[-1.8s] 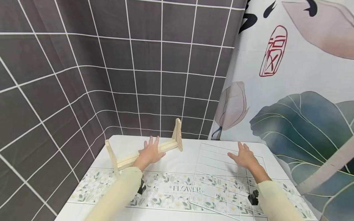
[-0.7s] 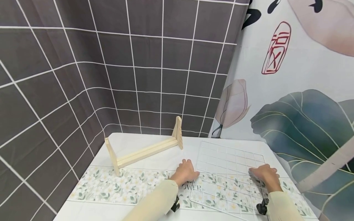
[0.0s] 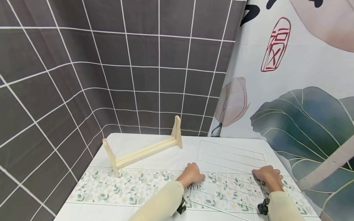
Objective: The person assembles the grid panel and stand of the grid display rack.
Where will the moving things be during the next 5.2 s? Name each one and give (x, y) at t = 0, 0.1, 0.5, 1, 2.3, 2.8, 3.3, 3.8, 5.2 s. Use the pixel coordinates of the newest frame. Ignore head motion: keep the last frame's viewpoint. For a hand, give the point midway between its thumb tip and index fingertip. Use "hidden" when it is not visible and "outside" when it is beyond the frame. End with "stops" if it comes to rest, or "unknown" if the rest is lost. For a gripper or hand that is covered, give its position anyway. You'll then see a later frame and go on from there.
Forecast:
white wire grid panel: (229, 176) (229, 175) (230, 176) (229, 174) (227, 153) (226, 147) (224, 140) (225, 133) (221, 128)
left hand: (202, 175) (203, 176) (203, 176) (201, 172) (196, 155) (194, 151) (191, 144) (189, 139) (185, 136)
right hand: (267, 174) (268, 174) (269, 177) (269, 172) (269, 147) (270, 138) (268, 134) (269, 127) (222, 131)

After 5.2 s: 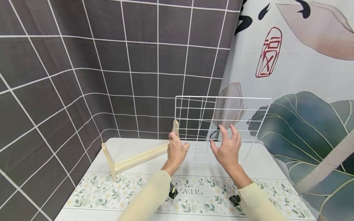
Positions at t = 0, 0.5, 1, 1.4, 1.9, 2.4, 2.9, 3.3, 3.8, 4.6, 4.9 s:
white wire grid panel: (218, 131) (220, 132) (219, 133) (224, 133) (228, 130) (230, 129) (233, 128) (234, 128) stops
light wooden stand: (144, 156) (144, 156) (144, 156) (144, 156) (144, 156) (144, 156) (144, 156) (145, 156) (145, 155) (153, 155) (159, 155)
left hand: (184, 140) (185, 141) (184, 141) (187, 139) (172, 133) (135, 133) (112, 138) (103, 147) (104, 148) (114, 144) (120, 142)
right hand: (219, 134) (218, 134) (219, 136) (223, 135) (226, 133) (228, 133) (231, 132) (232, 132) stops

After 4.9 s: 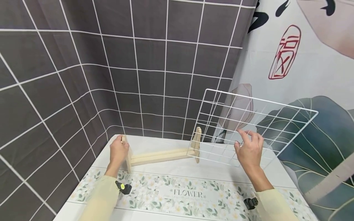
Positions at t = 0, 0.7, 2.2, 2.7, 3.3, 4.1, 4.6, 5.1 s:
white wire grid panel: (245, 131) (243, 129) (240, 129) (240, 121) (233, 104) (221, 101) (219, 105) (218, 110)
light wooden stand: (163, 155) (178, 159) (200, 165) stops
left hand: (125, 140) (142, 137) (167, 138) stops
right hand: (242, 136) (241, 135) (238, 134) (238, 127) (229, 110) (216, 105) (216, 109) (215, 114)

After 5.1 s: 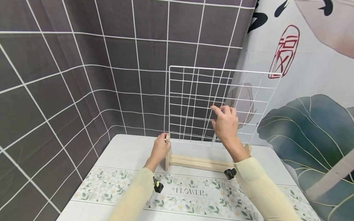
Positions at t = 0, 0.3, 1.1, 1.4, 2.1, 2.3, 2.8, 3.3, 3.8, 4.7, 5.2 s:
left hand: (170, 138) (170, 139) (170, 138) (170, 138) (172, 135) (172, 125) (177, 108) (179, 101) (180, 95) stops
right hand: (216, 113) (215, 114) (215, 114) (214, 115) (215, 116) (214, 117) (216, 116) (216, 116) (216, 116) (237, 106) (265, 99)

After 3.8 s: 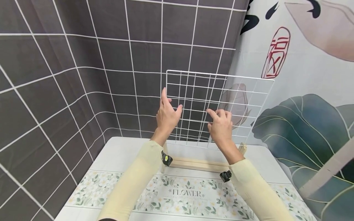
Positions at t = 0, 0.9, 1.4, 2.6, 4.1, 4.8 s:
white wire grid panel: (213, 112) (212, 113) (212, 113) (210, 118) (207, 128) (206, 132)
left hand: (174, 96) (173, 96) (173, 96) (172, 98) (171, 110) (173, 115)
right hand: (211, 116) (231, 106) (258, 99) (257, 103) (251, 114) (250, 120)

